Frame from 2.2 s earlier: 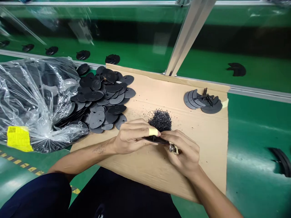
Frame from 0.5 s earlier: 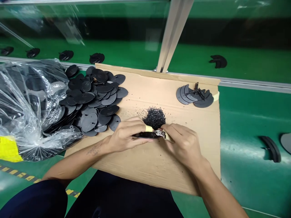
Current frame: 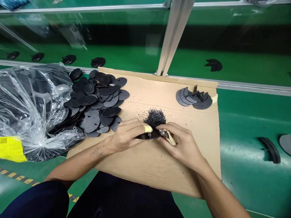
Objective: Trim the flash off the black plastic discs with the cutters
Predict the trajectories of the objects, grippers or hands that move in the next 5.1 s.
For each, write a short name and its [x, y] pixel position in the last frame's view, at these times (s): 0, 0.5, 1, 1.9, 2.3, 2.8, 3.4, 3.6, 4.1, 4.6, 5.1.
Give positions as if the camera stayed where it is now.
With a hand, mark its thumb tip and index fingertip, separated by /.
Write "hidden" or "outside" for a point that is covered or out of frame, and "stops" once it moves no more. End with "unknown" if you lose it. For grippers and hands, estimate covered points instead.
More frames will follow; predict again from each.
yellow-handled cutters: [168, 137] [181, 139] [163, 141] [161, 140] [162, 133] [170, 139] [166, 132] [165, 132] [156, 143] [170, 136] [178, 136]
assembled black plastic disc: [149, 134] [151, 132] [152, 144] [152, 144] [154, 141] [153, 130] [139, 57] [134, 65] [130, 63] stops
black crescent-shaped plastic piece: [214, 65] [214, 65] [214, 65] [214, 65] [214, 65] [214, 65] [214, 65] [214, 65] [214, 65] [238, 60] [168, 119]
left hand: [152, 136]/[152, 132] [147, 130]/[151, 128] [155, 144]/[154, 138] [152, 139]/[155, 139] [152, 135]/[155, 135] [154, 131]/[159, 130] [136, 57]/[137, 59] [138, 62]/[136, 60] [194, 75]/[187, 78] [208, 63]/[203, 67] [148, 79]/[144, 83]
right hand: [162, 134]/[156, 130] [165, 133]/[162, 132] [160, 134]/[155, 132] [163, 131]/[159, 131] [170, 128]/[163, 129] [171, 132]/[164, 131] [171, 129]/[167, 124] [172, 132]/[167, 128] [163, 137]/[159, 129] [184, 130]/[173, 120] [186, 131]/[174, 127]

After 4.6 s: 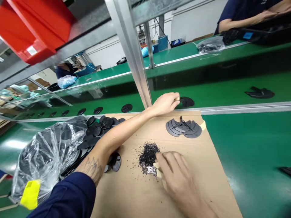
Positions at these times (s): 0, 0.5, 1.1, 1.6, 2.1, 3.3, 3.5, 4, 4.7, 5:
yellow-handled cutters: [154, 170] [158, 169] [165, 167] [167, 165] [165, 161] [159, 164] [161, 164] [162, 168] [168, 160] [155, 166]
black crescent-shaped plastic piece: [186, 102] [147, 152] [152, 156] [151, 156] [147, 167] [140, 167] [141, 166] [145, 164] [149, 161] [140, 171]
black plastic disc: hidden hidden hidden [121, 121] [131, 157] [129, 157] [127, 156] [134, 163] [131, 160] [137, 165]
left hand: [176, 102]/[175, 104] [136, 118]/[134, 121] [124, 108]/[123, 106] [124, 117]/[122, 115] [124, 150]/[130, 151] [129, 156]/[129, 155] [127, 156]/[126, 157] [134, 164]/[134, 163] [131, 159]/[127, 162] [135, 161]/[136, 151]
right hand: [165, 162]/[154, 153] [165, 164]/[153, 160] [156, 159]/[155, 160] [154, 158]/[159, 163] [149, 160]/[159, 166] [142, 164]/[148, 163] [143, 163]/[149, 161] [146, 163]/[150, 160] [151, 156]/[156, 157] [139, 165]/[146, 166]

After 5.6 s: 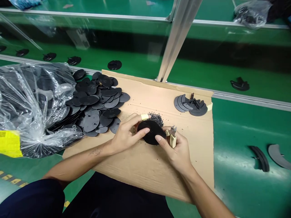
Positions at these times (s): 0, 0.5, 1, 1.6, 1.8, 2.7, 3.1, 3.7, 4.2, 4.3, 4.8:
yellow-handled cutters: [173, 137] [168, 142] [167, 146] [166, 147] [165, 147] [168, 147] [159, 138] [158, 139] [157, 134] [157, 134] [164, 138]
black crescent-shaped plastic piece: [155, 135] [154, 134] [152, 136] [150, 140] [149, 140] [152, 138] [147, 138] [148, 139] [149, 141] [149, 141] [149, 134]
black plastic disc: [150, 131] [150, 133] [147, 135] [146, 138] [145, 138] [147, 136] [144, 137] [144, 138] [147, 141] [146, 141] [144, 133]
left hand: [149, 128]/[151, 118] [149, 135]/[156, 124] [152, 139]/[156, 128] [152, 143]/[155, 132] [152, 141]/[155, 131] [151, 140]/[155, 129] [151, 143]/[154, 133] [151, 143]/[152, 135] [148, 135]/[150, 135] [147, 135]/[149, 135] [151, 135]/[150, 129]
right hand: [156, 133]/[158, 132] [157, 135]/[154, 133] [159, 139]/[153, 136] [155, 140]/[149, 136] [156, 140]/[149, 136] [158, 139]/[152, 135] [161, 134]/[154, 126] [163, 132]/[159, 134] [168, 130]/[160, 126] [168, 130]/[160, 126] [156, 136]/[154, 131]

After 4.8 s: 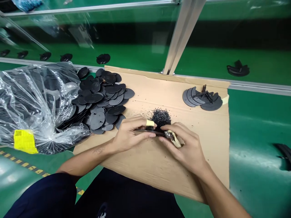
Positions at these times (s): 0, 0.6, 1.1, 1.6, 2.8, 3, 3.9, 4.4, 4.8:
yellow-handled cutters: [172, 137] [183, 138] [168, 139] [167, 139] [166, 135] [170, 132] [178, 136] [160, 141] [175, 137]
black crescent-shaped plastic piece: [156, 133] [158, 141] [158, 143] [158, 144] [158, 144] [158, 129] [147, 63] [130, 60] [130, 60]
black plastic disc: [150, 131] [151, 137] [154, 140] [154, 142] [153, 142] [153, 128] [145, 61] [129, 60] [129, 60]
black crescent-shaped plastic piece: [189, 98] [189, 98] [189, 98] [189, 98] [189, 98] [189, 98] [189, 98] [189, 98] [200, 95]
left hand: [158, 134]/[156, 127] [156, 135]/[157, 134] [158, 142]/[157, 137] [159, 142]/[159, 137] [159, 143]/[159, 136] [158, 131]/[153, 128] [147, 60]/[147, 62] [170, 75]/[164, 79] [198, 92]/[206, 92]
right hand: [163, 134]/[161, 130] [172, 131]/[168, 130] [167, 131]/[163, 129] [166, 130]/[165, 130] [174, 128]/[167, 128] [171, 128]/[165, 124] [182, 131]/[173, 128] [166, 138]/[162, 138] [175, 133]/[170, 130]

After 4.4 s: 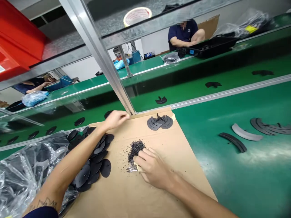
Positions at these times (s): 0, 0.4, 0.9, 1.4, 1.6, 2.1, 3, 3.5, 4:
yellow-handled cutters: [135, 168] [141, 158] [139, 159] [140, 159] [140, 161] [139, 156] [136, 168] [134, 175] [143, 146]
black crescent-shaped plastic piece: [153, 124] [154, 120] [130, 149] [130, 151] [125, 163] [125, 163] [126, 157] [129, 153] [129, 156]
black plastic disc: hidden hidden hidden [94, 137] [107, 143] [117, 153] [118, 152] [121, 153] [115, 153]
left hand: [129, 115]/[127, 119] [148, 119]/[152, 118] [111, 140]/[112, 138] [90, 133]/[94, 133] [102, 139]/[105, 140] [117, 151]/[117, 151] [117, 153]/[116, 141] [122, 158]/[122, 161] [117, 159]/[118, 162]
right hand: [140, 163]/[137, 165] [141, 155]/[136, 153] [138, 155]/[132, 154] [136, 156]/[131, 156] [130, 160]/[130, 160] [127, 157]/[132, 159] [134, 160]/[129, 161] [135, 158]/[129, 163] [134, 146]/[134, 146]

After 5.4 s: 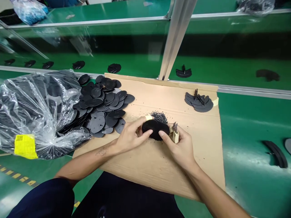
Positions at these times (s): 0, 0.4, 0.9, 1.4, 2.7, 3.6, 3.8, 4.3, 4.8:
yellow-handled cutters: [175, 134] [173, 136] [167, 142] [168, 146] [169, 145] [171, 137] [162, 138] [161, 138] [161, 134]
black crescent-shaped plastic piece: [159, 132] [157, 133] [155, 134] [152, 141] [155, 140] [151, 133] [149, 136] stops
black plastic disc: [154, 129] [152, 130] [148, 133] [147, 139] [150, 138] [145, 131] [145, 135] [146, 138] [147, 138]
left hand: [151, 130]/[153, 120] [152, 129]/[151, 125] [152, 135]/[154, 129] [154, 142]/[155, 133] [154, 143]/[157, 132] [151, 133]/[154, 126] [153, 140]/[154, 131] [153, 143]/[153, 136] [155, 142]/[153, 135]
right hand: [159, 129]/[161, 129] [158, 131]/[160, 130] [159, 136]/[155, 135] [157, 140]/[153, 139] [159, 139]/[153, 139] [163, 132]/[159, 129] [162, 134]/[156, 129] [162, 133]/[156, 132] [168, 133]/[162, 133]

